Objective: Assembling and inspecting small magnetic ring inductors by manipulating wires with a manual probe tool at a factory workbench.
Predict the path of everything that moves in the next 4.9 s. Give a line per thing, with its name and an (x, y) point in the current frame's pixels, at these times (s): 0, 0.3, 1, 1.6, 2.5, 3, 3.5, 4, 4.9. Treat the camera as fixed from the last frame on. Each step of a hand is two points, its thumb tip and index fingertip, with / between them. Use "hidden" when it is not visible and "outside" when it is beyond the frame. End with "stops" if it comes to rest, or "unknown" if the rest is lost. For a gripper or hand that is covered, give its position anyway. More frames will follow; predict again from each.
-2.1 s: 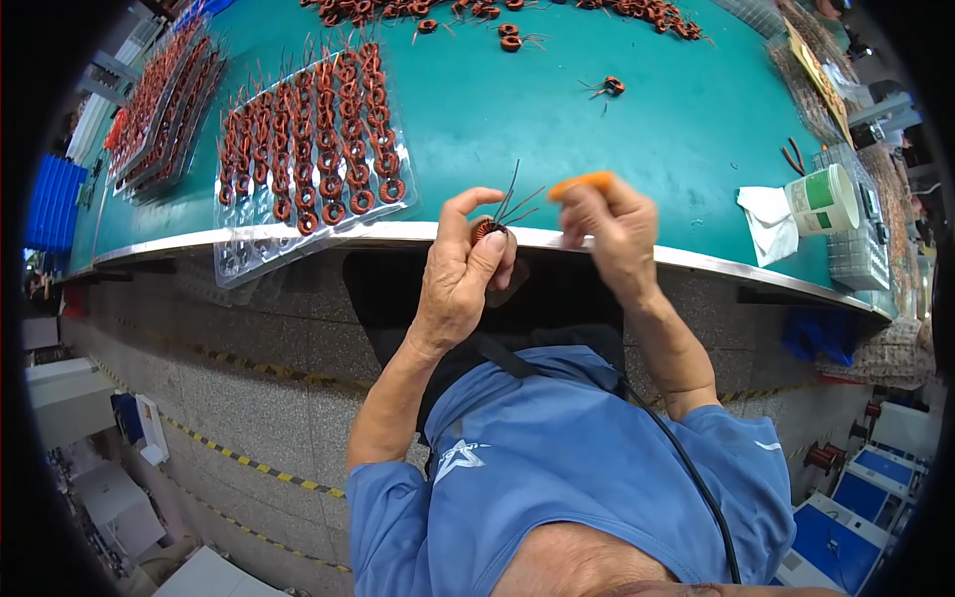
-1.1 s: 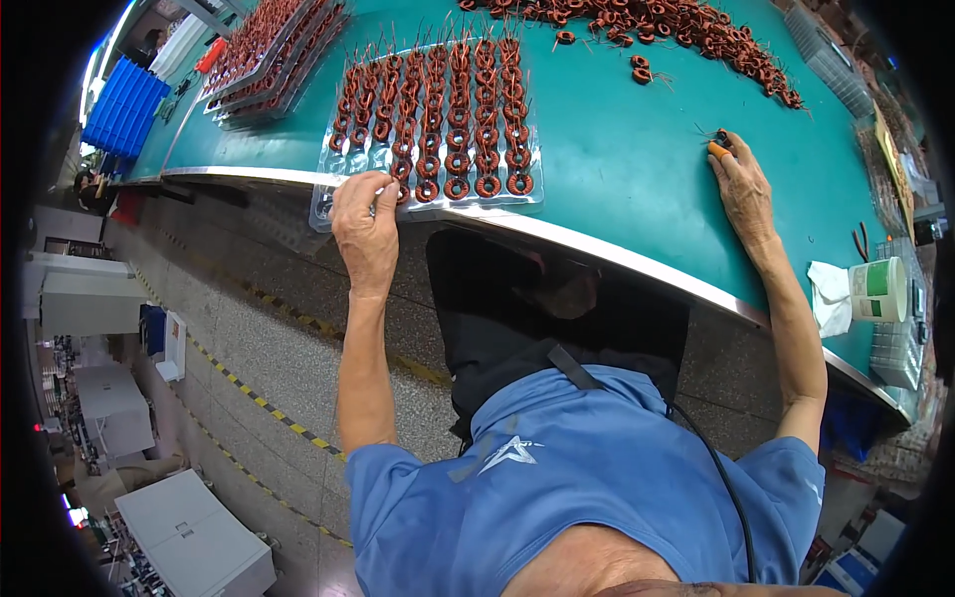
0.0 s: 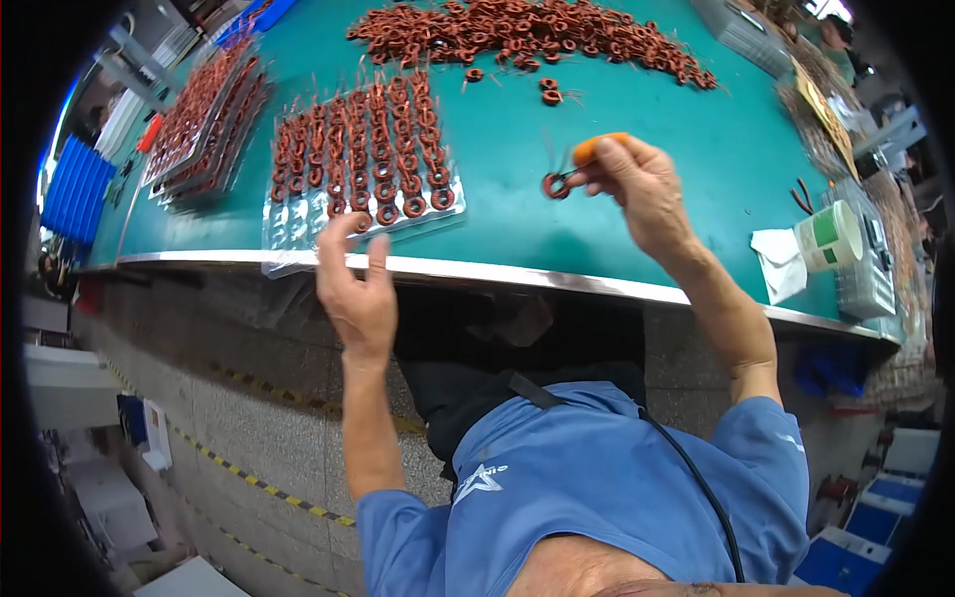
copper-wound ring inductor: (557, 185) (518, 217) (546, 260) (546, 268) (529, 256) (518, 252) (518, 250) (515, 262) (535, 262)
left hand: (388, 237)/(367, 216) (515, 224)/(520, 207) (563, 262)/(548, 237) (567, 279)/(555, 246) (545, 261)/(543, 246) (529, 246)/(536, 242) (528, 255)/(528, 229) (526, 262)/(534, 251) (534, 260)/(549, 257)
right hand: (604, 139)/(580, 153) (549, 192)/(536, 185) (559, 226)/(557, 216) (562, 226)/(548, 234) (570, 238)/(568, 228) (565, 219)/(552, 224) (557, 242)/(540, 235) (564, 234)/(556, 227) (573, 243)/(564, 223)

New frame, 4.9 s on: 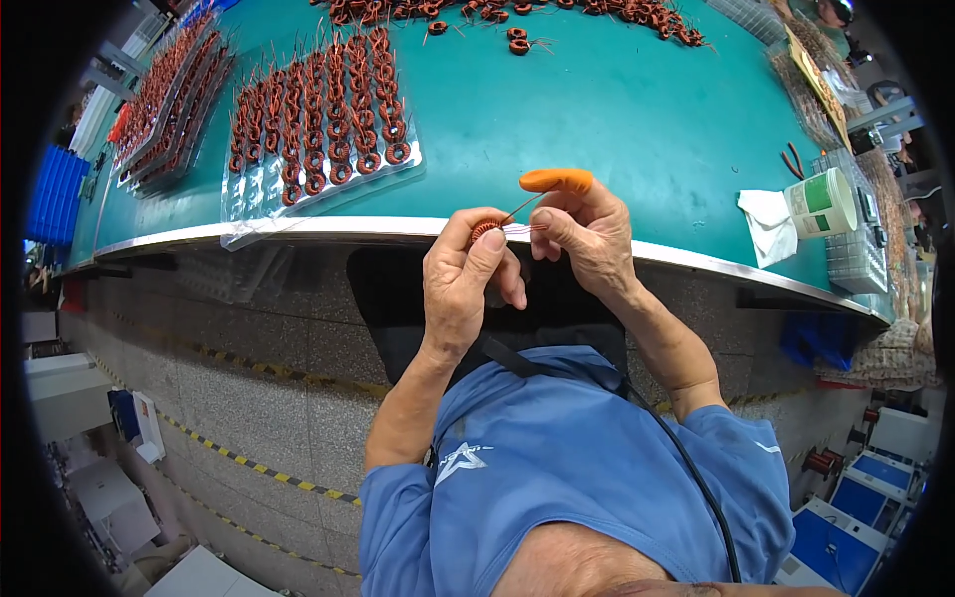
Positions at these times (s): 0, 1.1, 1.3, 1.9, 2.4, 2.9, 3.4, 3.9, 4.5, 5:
copper-wound ring inductor: (486, 234) (502, 244) (503, 248) (508, 259) (492, 249) (485, 251) (481, 257) (487, 251) (256, 195) (261, 179)
left hand: (493, 229)/(511, 224) (514, 257)/(509, 223) (511, 272)/(511, 242) (524, 276)/(505, 248) (498, 251)/(497, 223) (497, 247)/(490, 212) (493, 254)/(489, 218) (489, 249)/(498, 240) (255, 190)/(252, 187) (270, 154)/(269, 150)
right hand: (535, 209)/(527, 187) (540, 215)/(534, 233) (531, 223)/(531, 241) (541, 229)/(543, 245) (519, 231)/(511, 226) (555, 204)/(547, 177) (548, 202)/(531, 186) (546, 207)/(520, 211) (591, 174)/(572, 175) (587, 186)/(572, 190)

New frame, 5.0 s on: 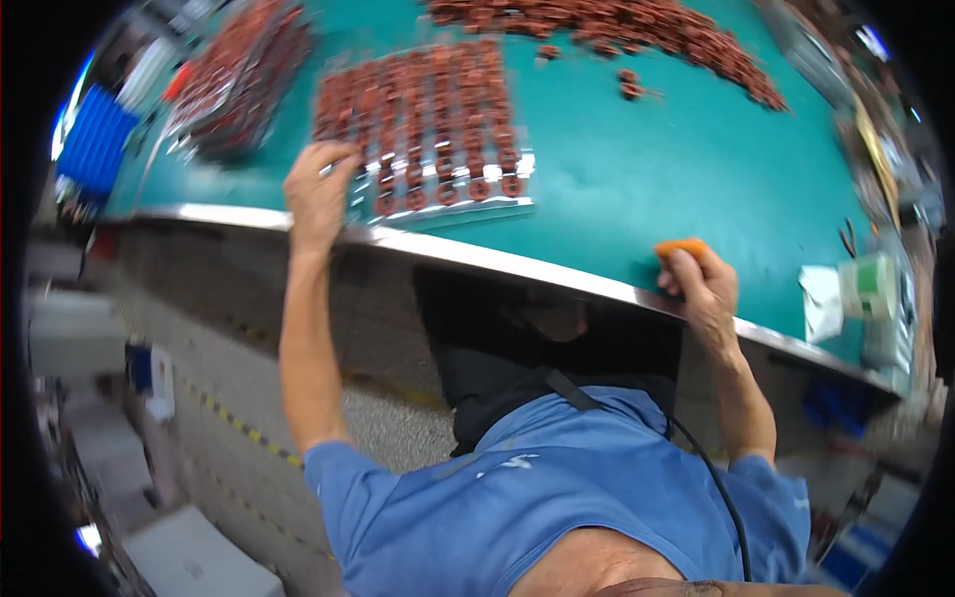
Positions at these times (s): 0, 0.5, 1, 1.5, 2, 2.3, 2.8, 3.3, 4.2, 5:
copper-wound ring inductor: (631, 91) (631, 91) (610, 117) (612, 239) (628, 270) (590, 234) (573, 250) (567, 240) (576, 266) (581, 260)
left hand: (350, 160)/(348, 154) (254, 214)/(250, 200) (368, 306)/(366, 287) (630, 244)/(634, 234) (643, 284)/(644, 249) (605, 236)/(596, 215) (595, 253)/(595, 239) (583, 250)/(585, 210) (586, 267)/(593, 263) (594, 262)/(595, 243)
right hand: (675, 251)/(658, 251) (649, 116)/(655, 89) (644, 115)/(639, 105) (659, 229)/(647, 210) (647, 228)/(623, 227) (632, 262)/(640, 250) (634, 242)/(622, 230) (630, 246)/(609, 224) (632, 251)/(620, 218) (679, 236)/(651, 247)

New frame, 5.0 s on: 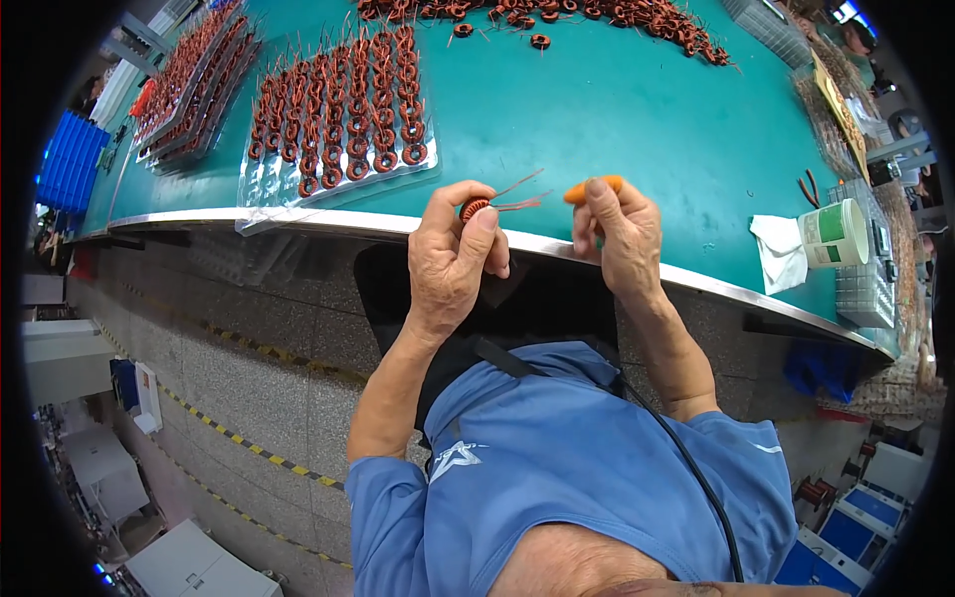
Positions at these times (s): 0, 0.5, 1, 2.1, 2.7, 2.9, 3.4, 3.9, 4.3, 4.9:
copper-wound ring inductor: (476, 210) (514, 242) (519, 246) (500, 244) (495, 253) (495, 253) (268, 188) (277, 182) (284, 176) (284, 176)
copper-wound ring inductor: (540, 42) (540, 42) (540, 42) (540, 42) (540, 42) (540, 42) (540, 42) (540, 42) (540, 42) (483, 165)
left hand: (488, 210)/(493, 193) (524, 252)/(516, 227) (541, 270)/(512, 231) (517, 248)/(515, 226) (511, 249)/(513, 243) (509, 246)/(511, 241) (272, 187)/(270, 184) (279, 169)/(277, 166) (267, 175)/(265, 167) (428, 231)/(404, 195)
right hand: (589, 181)/(565, 197) (547, 206)/(539, 227) (551, 238)/(564, 234) (569, 231)/(562, 174) (560, 229)/(534, 228) (547, 226)/(530, 222) (568, 204)/(550, 202) (557, 208)/(542, 211) (545, 57)/(541, 30) (495, 123)/(479, 126)

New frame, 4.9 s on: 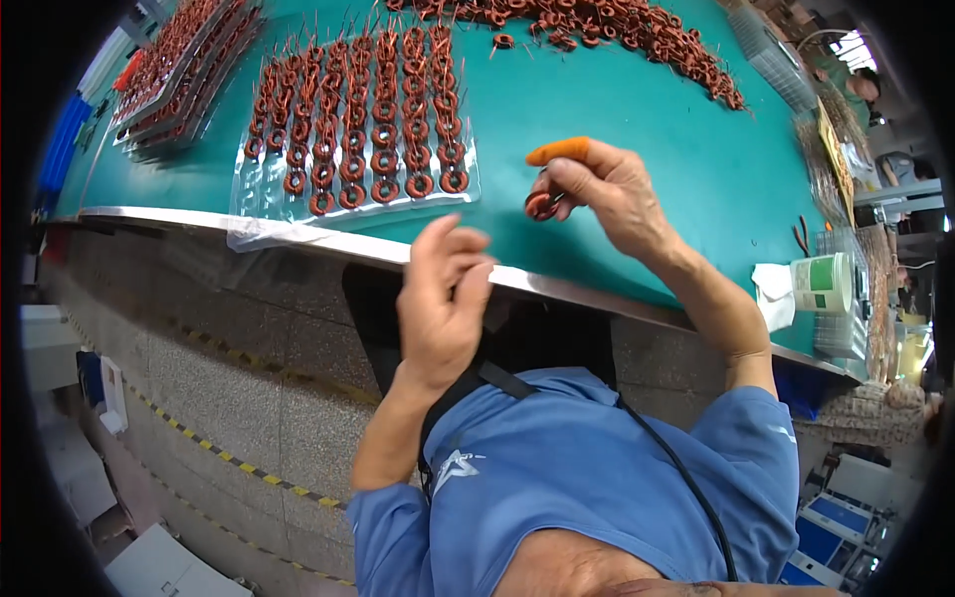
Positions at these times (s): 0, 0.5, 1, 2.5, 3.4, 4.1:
copper-wound ring inductor: (540, 204) (561, 303) hidden (526, 273) (519, 288) (541, 308)
left hand: (475, 268)/(450, 225) (549, 300)/(552, 272) (547, 263)/(558, 248) (543, 276)/(537, 247) (531, 286)/(541, 271) (554, 306)/(549, 292)
right hand: (559, 161)/(536, 158) (565, 264)/(556, 248) (574, 269)/(575, 257) (582, 252)/(562, 258) (564, 258)/(557, 242) (573, 271)/(559, 260)

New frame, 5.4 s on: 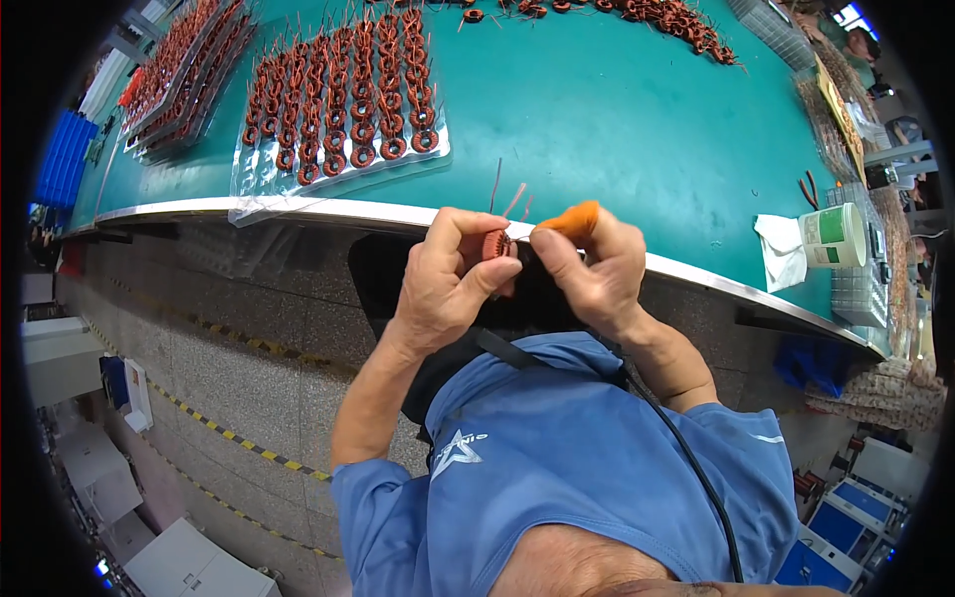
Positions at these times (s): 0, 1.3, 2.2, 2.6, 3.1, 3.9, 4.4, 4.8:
copper-wound ring inductor: (495, 246) (472, 232) (330, 191) (290, 182) stops
copper-wound ring inductor: (473, 15) (473, 15) (473, 15) (473, 15) (473, 15) (450, 84) (433, 146) (435, 142)
left hand: (514, 265)/(499, 230) (468, 231)/(477, 222) (285, 175)/(282, 171) (283, 183)/(281, 175) (270, 201)/(266, 189) (430, 128)/(440, 114) (431, 129)/(444, 116) (406, 128)/(429, 117)
right hand: (538, 235)/(546, 235) (545, 208)/(544, 183) (560, 207)/(551, 200) (567, 190)/(558, 181) (511, 33)/(488, 13) (438, 115)/(434, 103) (448, 122)/(447, 100) (431, 110)/(431, 89)

